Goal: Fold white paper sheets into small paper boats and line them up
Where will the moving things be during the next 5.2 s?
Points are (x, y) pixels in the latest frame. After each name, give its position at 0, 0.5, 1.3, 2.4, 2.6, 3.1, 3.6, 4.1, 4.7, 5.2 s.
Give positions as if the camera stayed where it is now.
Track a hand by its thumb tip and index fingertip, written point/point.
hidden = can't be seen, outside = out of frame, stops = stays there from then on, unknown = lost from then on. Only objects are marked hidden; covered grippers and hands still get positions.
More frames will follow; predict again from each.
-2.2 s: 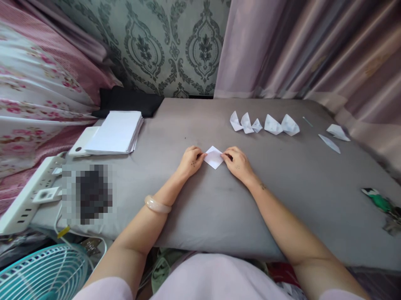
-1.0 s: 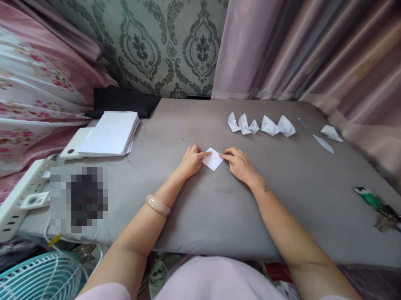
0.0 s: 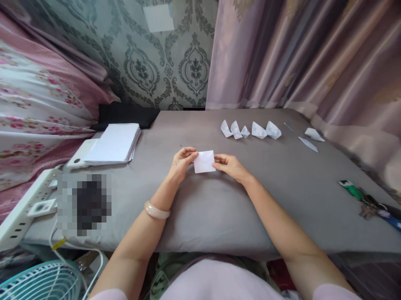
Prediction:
white folded paper boat: (204, 162) (211, 151) (209, 156) (207, 159) (207, 159) (209, 158) (211, 154) (212, 155) (211, 161) (210, 160)
left hand: (200, 154)/(195, 151) (211, 162)/(208, 159) (202, 160)/(204, 161) (200, 160)/(198, 163) (200, 161)/(197, 161) (205, 164)/(210, 162) (206, 157)/(207, 159) (210, 155)/(209, 156) (210, 158)/(209, 159) (209, 159)/(209, 158)
right hand: (213, 165)/(210, 159) (209, 161)/(209, 157) (220, 159)/(212, 157) (214, 158)/(218, 162) (214, 159)/(218, 162) (214, 160)/(211, 158) (219, 158)/(215, 150) (212, 157)/(211, 159) (213, 163)/(211, 165) (216, 161)/(215, 164)

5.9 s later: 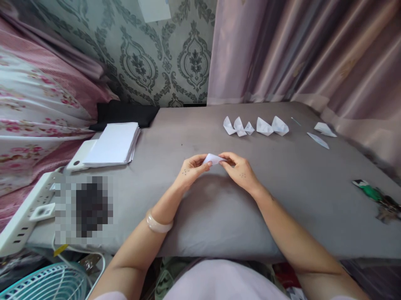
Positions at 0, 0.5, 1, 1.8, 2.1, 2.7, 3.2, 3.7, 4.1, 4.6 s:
white folded paper boat: (213, 159) (212, 158) (209, 161) (209, 156) (210, 156) (219, 159) (216, 164) (213, 167) (211, 163) (211, 170)
left hand: (213, 164)/(213, 158) (214, 167)/(212, 156) (208, 160)/(209, 158) (208, 159)/(203, 157) (209, 160)/(204, 160) (214, 168)/(213, 163) (214, 165)/(216, 167) (214, 165)/(206, 166) (214, 164)/(208, 153) (212, 160)/(211, 163)
right hand: (221, 162)/(218, 157) (222, 161)/(219, 155) (218, 161)/(218, 157) (216, 161)/(215, 158) (216, 162)/(215, 159) (220, 158)/(218, 160) (219, 163)/(216, 168) (217, 164)/(220, 167) (214, 164)/(216, 160) (213, 165)/(211, 166)

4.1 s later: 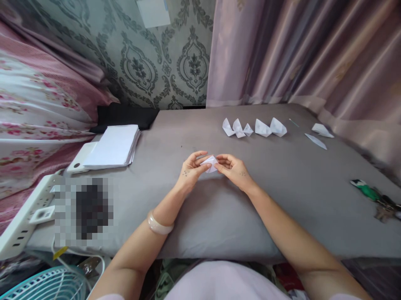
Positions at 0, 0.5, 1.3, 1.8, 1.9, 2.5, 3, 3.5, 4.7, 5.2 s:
white folded paper boat: (211, 164) (210, 171) (210, 166) (208, 167) (207, 167) (209, 165) (210, 169) (210, 166) (210, 157) (203, 161)
left hand: (213, 165)/(207, 154) (211, 161)/(211, 164) (209, 158)/(207, 160) (205, 160)/(207, 164) (205, 158)/(208, 165) (213, 163)/(213, 161) (210, 162)/(211, 161) (204, 159)/(203, 160) (206, 157)/(202, 155) (203, 155)/(202, 156)
right hand: (214, 165)/(216, 161) (213, 166)/(211, 167) (207, 167)/(209, 169) (211, 169)/(206, 165) (210, 168)/(205, 165) (215, 163)/(209, 161) (214, 163)/(211, 162) (218, 162)/(217, 161) (221, 157)/(222, 158) (217, 160)/(217, 161)

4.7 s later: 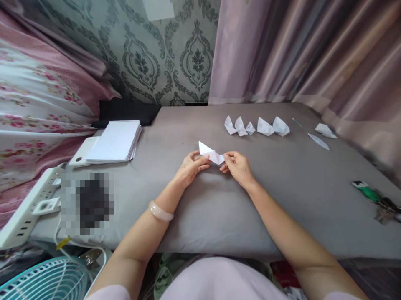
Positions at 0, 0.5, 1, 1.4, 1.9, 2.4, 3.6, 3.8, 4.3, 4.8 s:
white folded paper boat: (212, 155) (204, 158) (211, 159) (210, 157) (208, 157) (207, 159) (204, 159) (205, 159) (200, 157) (199, 154)
left hand: (208, 154)/(203, 153) (205, 153)/(204, 153) (212, 154)/(207, 153) (208, 146)/(206, 151) (207, 150)/(203, 150) (203, 151)/(206, 152) (200, 153)/(202, 154) (201, 153)/(204, 154) (195, 151)/(197, 153) (193, 144)/(194, 148)
right hand: (223, 155)/(224, 156) (219, 158)/(219, 159) (207, 159)/(206, 162) (209, 157)/(209, 162) (207, 164)/(208, 166) (211, 159)/(209, 163) (207, 163)/(208, 161) (210, 163)/(210, 163) (204, 165)/(205, 161) (205, 163)/(204, 166)

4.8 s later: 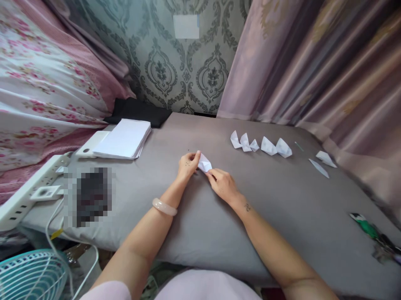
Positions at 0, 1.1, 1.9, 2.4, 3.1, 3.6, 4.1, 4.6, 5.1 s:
white folded paper boat: (204, 163) (224, 138) stops
white paper sheet: (124, 137) (124, 137) (124, 137) (124, 137) (126, 136) (126, 137) (134, 141) (201, 174) (204, 170)
left hand: (199, 153)/(199, 156) (197, 151)/(196, 155) (155, 149)/(157, 149) (136, 156)/(125, 152) (136, 157)/(131, 152) (131, 152)/(131, 152) (150, 150)/(154, 151) (223, 190)/(223, 188) (177, 173)/(189, 168)
right hand: (209, 172)/(207, 175) (221, 149)/(224, 141) (212, 174)/(210, 172) (212, 173)/(210, 172) (212, 173)/(210, 172) (212, 173)/(210, 172) (213, 173)/(210, 171) (219, 181)/(212, 171) (221, 182)/(213, 176)

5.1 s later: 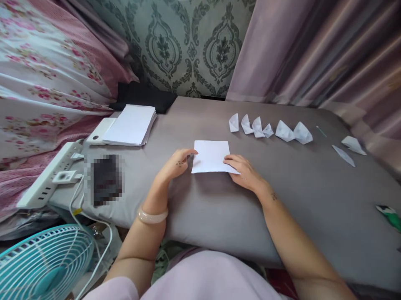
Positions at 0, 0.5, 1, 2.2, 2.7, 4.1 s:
white paper sheet: (212, 157) (213, 151) (213, 154) (223, 148) (225, 153) (222, 154)
left hand: (184, 160)/(197, 155) (200, 160)/(196, 164) (199, 161)/(194, 164) (208, 153)/(210, 151) (214, 157)/(213, 159) (210, 156)/(208, 158)
right hand: (230, 170)/(221, 164) (226, 156)/(231, 163) (227, 157)/(233, 163) (240, 151)/(245, 141) (226, 156)/(225, 158) (232, 157)/(230, 154)

